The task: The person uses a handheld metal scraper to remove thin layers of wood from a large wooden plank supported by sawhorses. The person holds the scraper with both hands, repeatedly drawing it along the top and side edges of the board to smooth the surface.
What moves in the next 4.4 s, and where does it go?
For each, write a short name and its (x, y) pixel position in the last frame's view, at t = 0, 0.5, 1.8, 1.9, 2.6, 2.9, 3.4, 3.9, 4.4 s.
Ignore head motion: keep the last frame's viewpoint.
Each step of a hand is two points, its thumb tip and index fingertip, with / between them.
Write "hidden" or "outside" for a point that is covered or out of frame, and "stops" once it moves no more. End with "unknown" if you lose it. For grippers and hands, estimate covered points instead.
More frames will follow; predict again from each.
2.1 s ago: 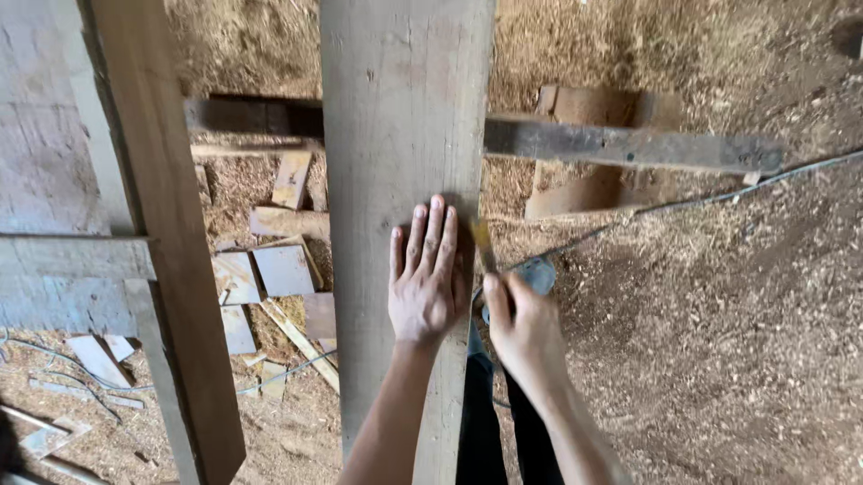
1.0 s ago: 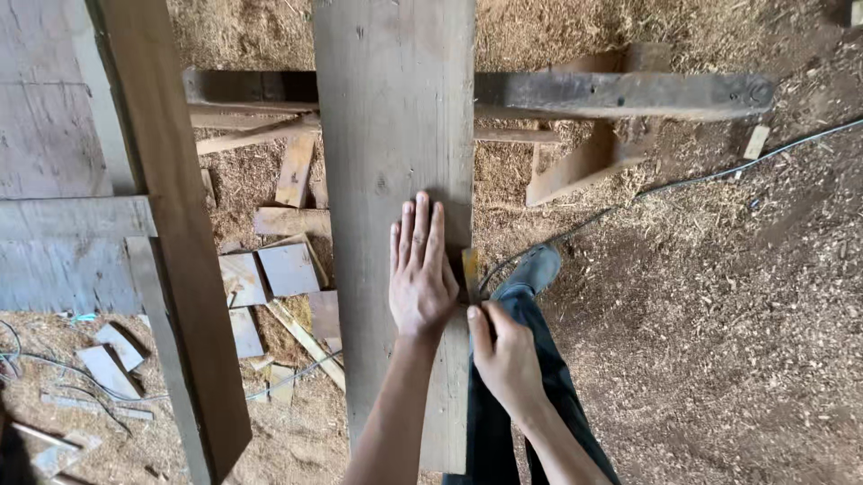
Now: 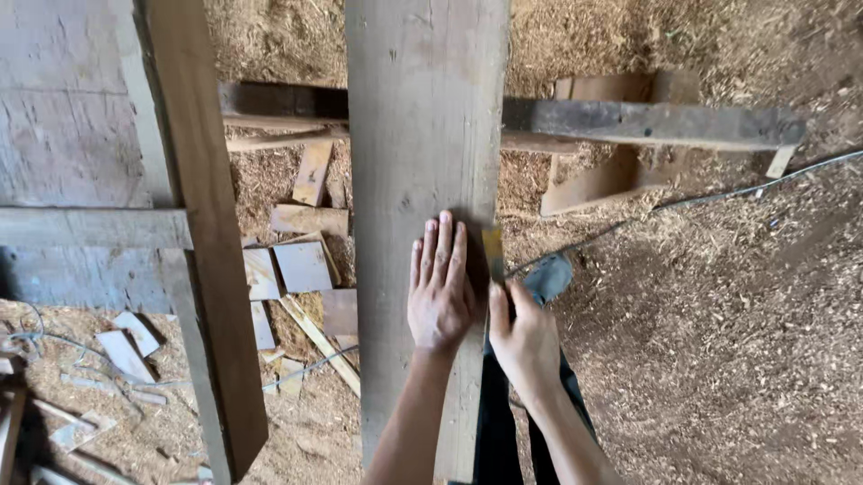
rusty metal scraper: (496, 269) (502, 227) (507, 263) (504, 249) (506, 285) (501, 278) (497, 266) (502, 277) (498, 324)
right hand: (497, 293)/(498, 294) (506, 242)/(503, 248) (508, 270)/(507, 275) (510, 265)/(511, 269) (502, 286)/(495, 299) (502, 293)/(496, 304) (498, 296)/(492, 312) (501, 316)/(493, 330) (499, 336)/(493, 345)

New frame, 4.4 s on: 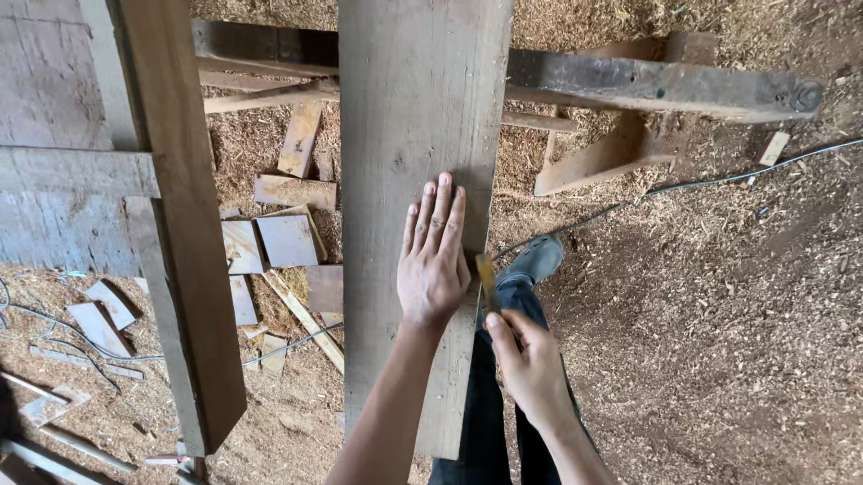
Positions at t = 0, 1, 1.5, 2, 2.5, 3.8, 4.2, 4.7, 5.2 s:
rusty metal scraper: (491, 298) (486, 319) (479, 368) (475, 345) (481, 345) (480, 335) (490, 316) (486, 350) (493, 303)
left hand: (457, 236)/(456, 188) (448, 291)/(447, 249) (444, 286)/(444, 248) (446, 299)/(446, 261) (447, 324)/(443, 283) (444, 349)/(442, 313) stops
right hand: (491, 310)/(484, 320) (484, 354)/(481, 360) (476, 365)/(471, 367) (477, 378)/(473, 387) (478, 367)/(472, 370) (482, 372)/(479, 371) (479, 347)/(483, 344) (482, 357)/(493, 339) (485, 340)/(486, 342)

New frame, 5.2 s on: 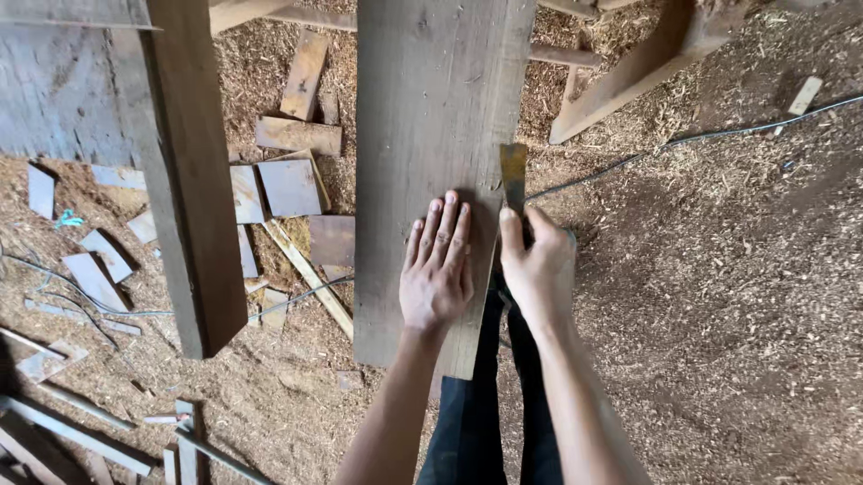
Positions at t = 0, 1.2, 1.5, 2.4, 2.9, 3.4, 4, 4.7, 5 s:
rusty metal scraper: (514, 194) (493, 294) (489, 284) (483, 405) (469, 391) (474, 398) (475, 392) (478, 360) (479, 361)
left hand: (459, 246)/(459, 206) (454, 274)/(447, 234) (448, 277)/(443, 238) (445, 320)/(444, 287) (444, 316)/(445, 283) stops
right hand: (505, 232)/(504, 242) (492, 309)/(491, 307) (487, 322)/(491, 325) (478, 397)/(477, 392) (468, 414)/(470, 416) (470, 408)/(468, 410) (471, 397)/(472, 391) (475, 378)/(476, 376) (478, 375)/(480, 368)

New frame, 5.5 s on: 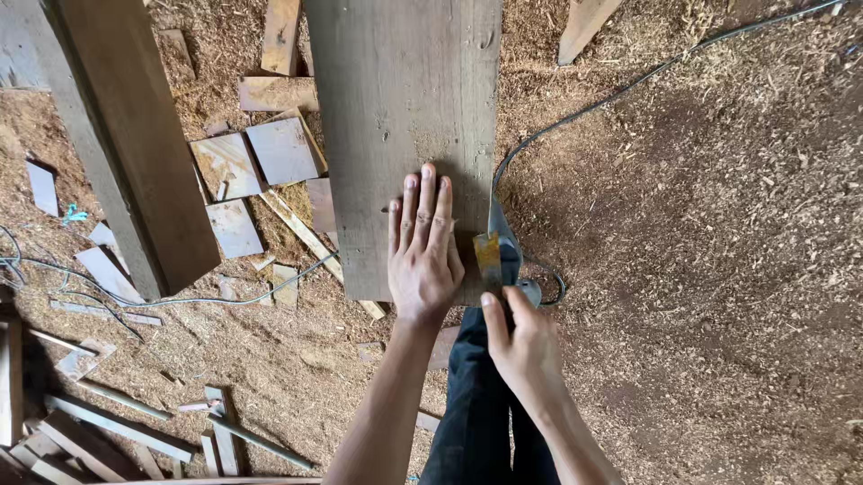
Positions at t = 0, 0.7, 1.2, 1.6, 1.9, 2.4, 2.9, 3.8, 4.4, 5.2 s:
rusty metal scraper: (492, 280) (492, 278) (496, 282) (493, 245) (495, 284) (497, 191) (491, 245) (503, 257) (504, 228) (500, 242)
right hand: (494, 307)/(494, 305) (498, 308)/(501, 304) (495, 294)/(497, 291) (492, 282)/(494, 281) (493, 278)/(501, 270) (496, 231)/(500, 243) (494, 269)/(501, 272) (507, 264)/(505, 257) (501, 248)/(499, 253) (503, 253)/(499, 259)

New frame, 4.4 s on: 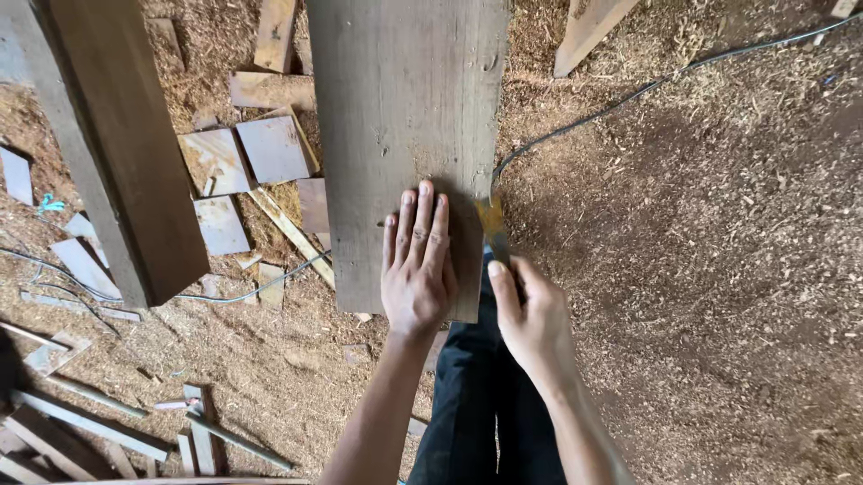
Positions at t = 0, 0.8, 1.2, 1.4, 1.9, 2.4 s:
left hand: (442, 239)/(441, 194) (442, 242)/(441, 196) (450, 226)/(446, 178) (458, 181)/(445, 128) (446, 176)/(437, 120) (438, 185)/(432, 131)
right hand: (494, 268)/(492, 271) (496, 272)/(492, 276) (500, 265)/(497, 271) (496, 263)/(495, 267) (504, 256)/(502, 246) (499, 257)/(496, 261)

